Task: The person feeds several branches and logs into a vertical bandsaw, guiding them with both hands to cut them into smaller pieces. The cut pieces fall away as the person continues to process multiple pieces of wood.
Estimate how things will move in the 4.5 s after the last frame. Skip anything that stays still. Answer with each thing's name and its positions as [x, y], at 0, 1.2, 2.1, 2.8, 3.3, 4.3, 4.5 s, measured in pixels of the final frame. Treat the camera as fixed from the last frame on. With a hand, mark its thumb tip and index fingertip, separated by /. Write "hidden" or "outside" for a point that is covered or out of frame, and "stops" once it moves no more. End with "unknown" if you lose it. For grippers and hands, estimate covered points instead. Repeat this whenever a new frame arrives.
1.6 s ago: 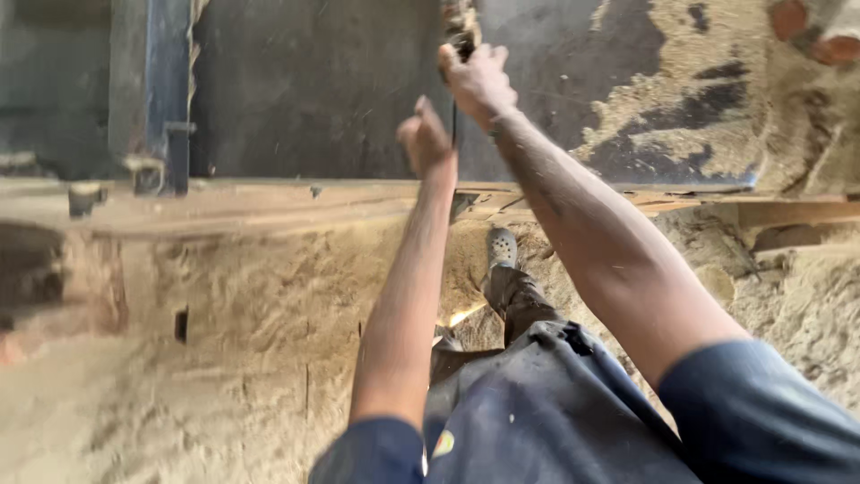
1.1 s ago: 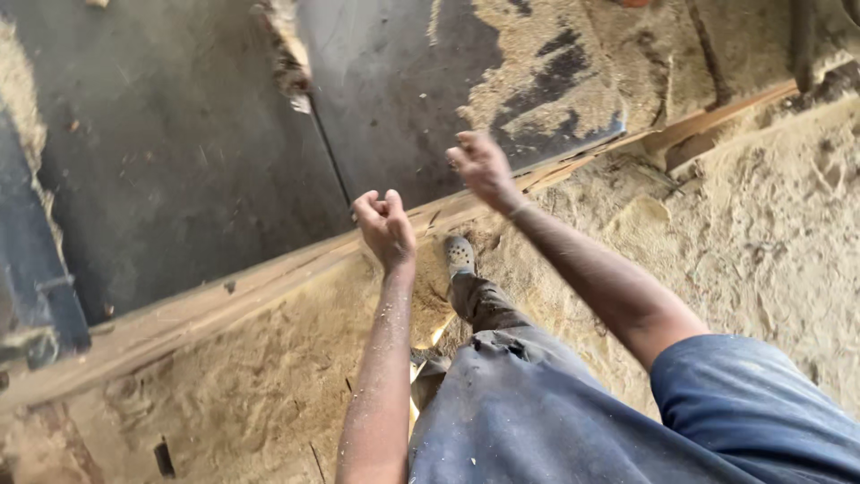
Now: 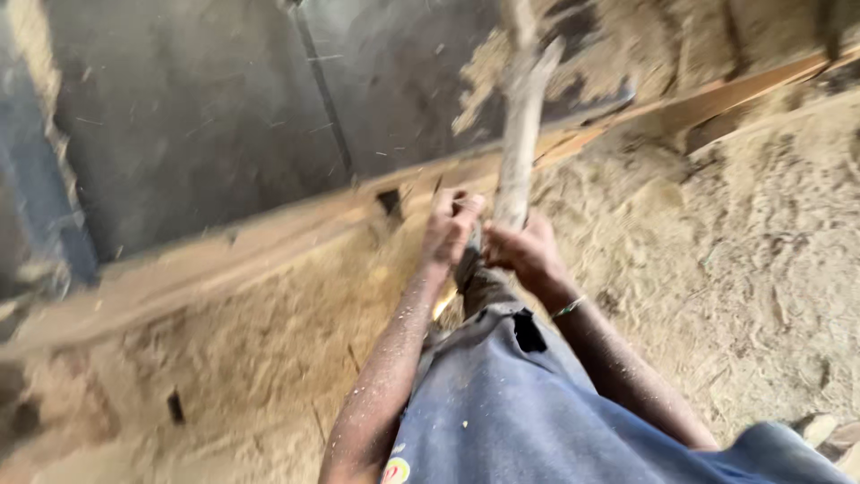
thin pale branch with side stubs: [521, 118] [353, 184] [327, 71] [383, 92] [412, 84] hidden hidden
left hand: [471, 199]/[470, 197] [381, 243]/[364, 219] [335, 100]/[351, 117] [395, 203]/[383, 192] [415, 302]/[414, 291] [430, 286]/[428, 286] [449, 250]/[450, 254]
right hand: [488, 220]/[495, 221] [388, 281]/[386, 276] [344, 113]/[344, 123] [403, 167]/[405, 170] [438, 159]/[442, 152] outside outside

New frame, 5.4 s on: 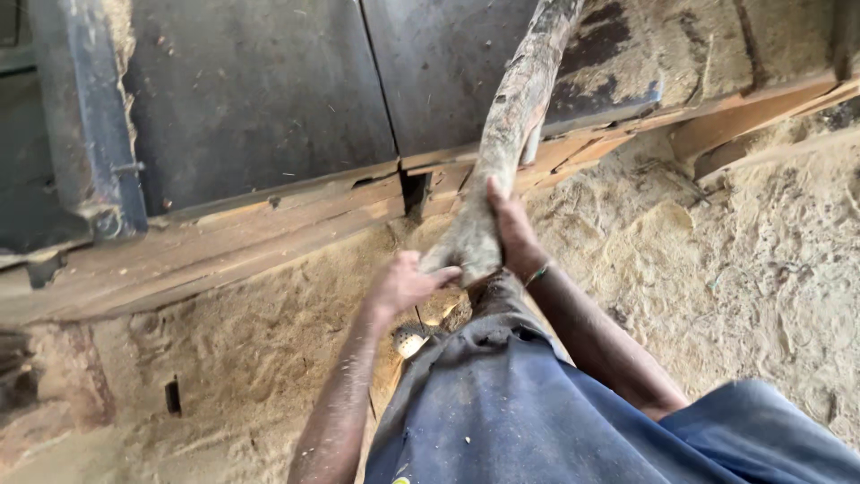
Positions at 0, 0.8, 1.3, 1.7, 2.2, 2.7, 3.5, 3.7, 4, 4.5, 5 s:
thick curved forked log: [508, 134] [386, 211] [338, 128] [333, 99] [327, 76] [319, 59] [408, 132] [405, 121] [402, 96] [397, 61] [392, 49]
left hand: [451, 274]/[429, 287] [365, 370]/[327, 386] [327, 261]/[279, 277] [327, 232]/[283, 249] [319, 194]/[275, 212] [312, 129]/[305, 154] [435, 247]/[406, 219] [416, 222]/[403, 199] [407, 181]/[395, 163] [390, 125]/[387, 126] [379, 98]/[381, 106]
right hand: [485, 181]/[479, 194] [364, 279]/[377, 271] [300, 175]/[331, 173] [301, 147]/[330, 149] [298, 114]/[325, 119] [291, 85]/[310, 96] [430, 214]/[444, 186] [427, 185]/[437, 160] [430, 142]/[431, 124] [427, 89]/[420, 83] [432, 62]/[419, 71]

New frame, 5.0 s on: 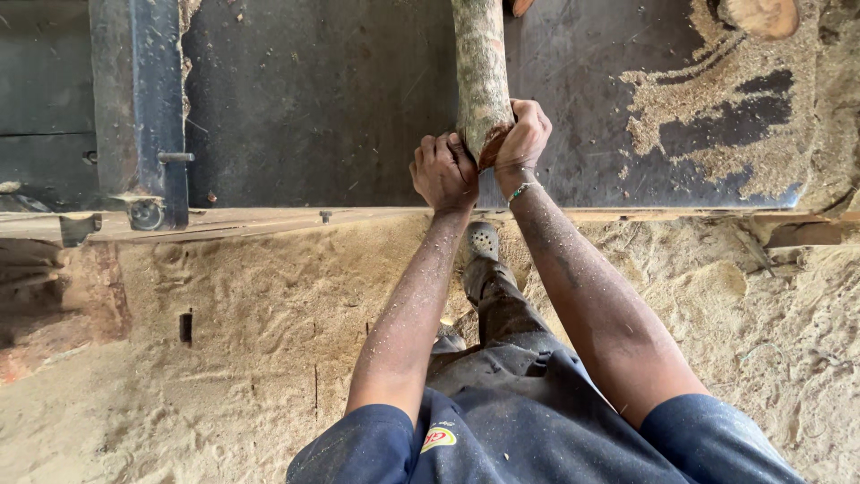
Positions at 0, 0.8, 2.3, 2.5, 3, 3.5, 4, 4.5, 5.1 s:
thick curved forked log: [481, 70] [654, 119] [654, 119] [654, 119] [654, 119] [654, 119] [654, 119] [661, 122] [494, 185]
narrow split log slab: hidden hidden [576, 189] [510, 243] [475, 214] [479, 164] [478, 91] [482, 83] hidden
left hand: [453, 137]/[452, 140] [450, 130]/[444, 127] [490, 277]/[504, 289] [479, 360]/[493, 360] [474, 347]/[455, 320] [467, 271]/[452, 273] [468, 159]/[448, 173] [458, 142]/[439, 152] [483, 334]/[471, 291]
right hand: [524, 105]/[506, 109] [501, 134]/[520, 84] [542, 273]/[546, 221] [510, 343]/[517, 290] [491, 301]/[508, 264] [488, 246]/[494, 220] [488, 139]/[499, 114] [640, 172]/[687, 122] [472, 342]/[505, 300]

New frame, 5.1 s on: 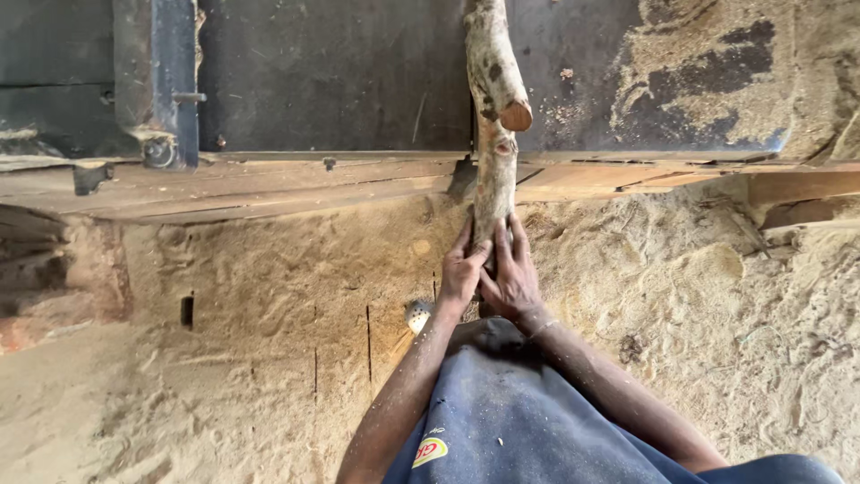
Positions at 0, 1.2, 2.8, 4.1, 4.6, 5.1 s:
thick curved forked log: [496, 121] [479, 72] hidden hidden hidden hidden
straight log with slanted end: outside outside outside [473, 108] [483, 102] [489, 73]
left hand: [487, 242]/[475, 209] [493, 216]/[464, 155] [481, 128]/[480, 85] [506, 218]/[465, 190] [503, 207]/[465, 195] [506, 175]/[472, 163]
right hand: [476, 259]/[507, 214] [468, 146]/[498, 106] [666, 33]/[661, 22] [494, 248]/[523, 205] [485, 224]/[508, 197] [492, 186]/[517, 167]

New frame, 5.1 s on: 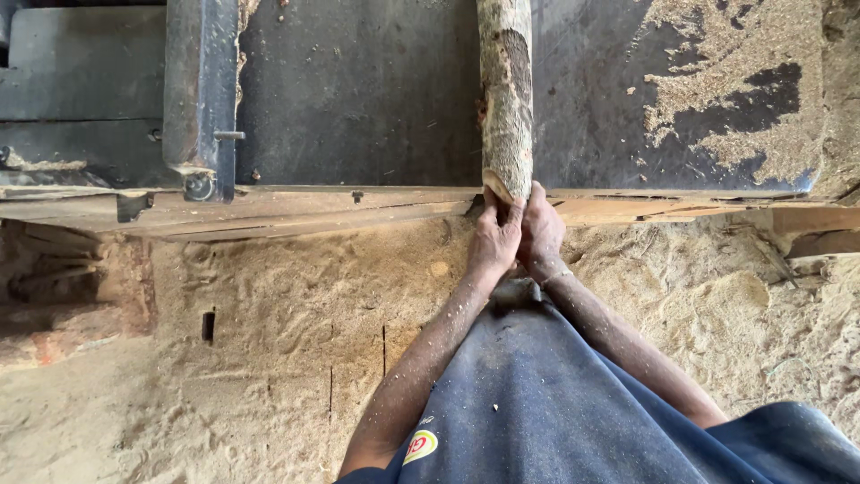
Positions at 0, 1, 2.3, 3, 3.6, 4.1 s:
straight log with slanted end: [507, 101] [507, 66] [650, 8] [547, 139] [499, 142] [505, 133]
left hand: [521, 198]/[488, 185] [528, 129]/[509, 117] [506, 160]/[481, 136] [508, 245]/[482, 214] [497, 256]/[478, 220] [501, 237]/[483, 216]
right hand: [507, 207]/[532, 188] [522, 141]/[542, 111] [685, 121]/[720, 90] [528, 240]/[532, 215] [507, 230]/[531, 196] [503, 264]/[516, 226]

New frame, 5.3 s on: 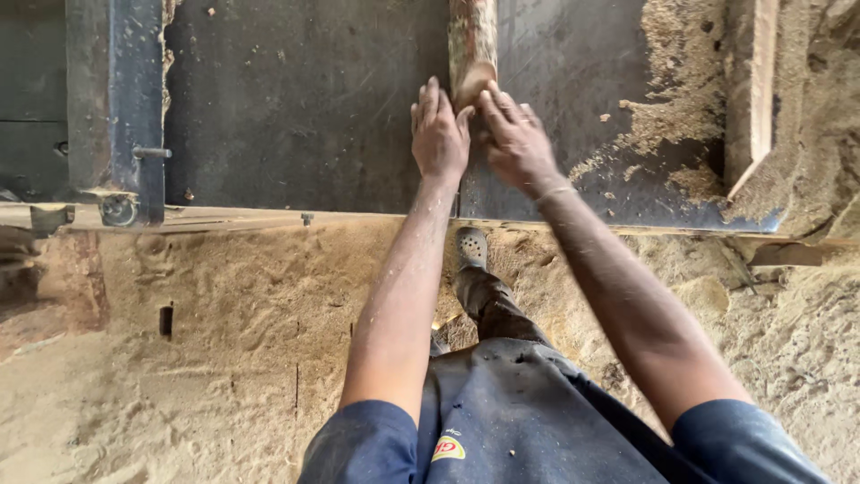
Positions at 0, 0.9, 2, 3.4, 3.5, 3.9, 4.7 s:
split half log with bark: [750, 94] [514, 164] [479, 119] outside outside hidden hidden
crooked knobby branch: hidden hidden hidden hidden hidden outside [477, 106]
left hand: [468, 108]/[439, 89] [492, 313]/[466, 269] [462, 201]/[453, 184] [432, 97]/[428, 90] [435, 110]/[433, 104] [452, 127]/[444, 125] [476, 217]/[457, 199]
right hand: [486, 132]/[488, 86] [514, 298]/[505, 292] [489, 261]/[491, 224] [660, 73]/[649, 73] [763, 62]/[763, 77] [821, 2]/outside [479, 209]/[511, 157]

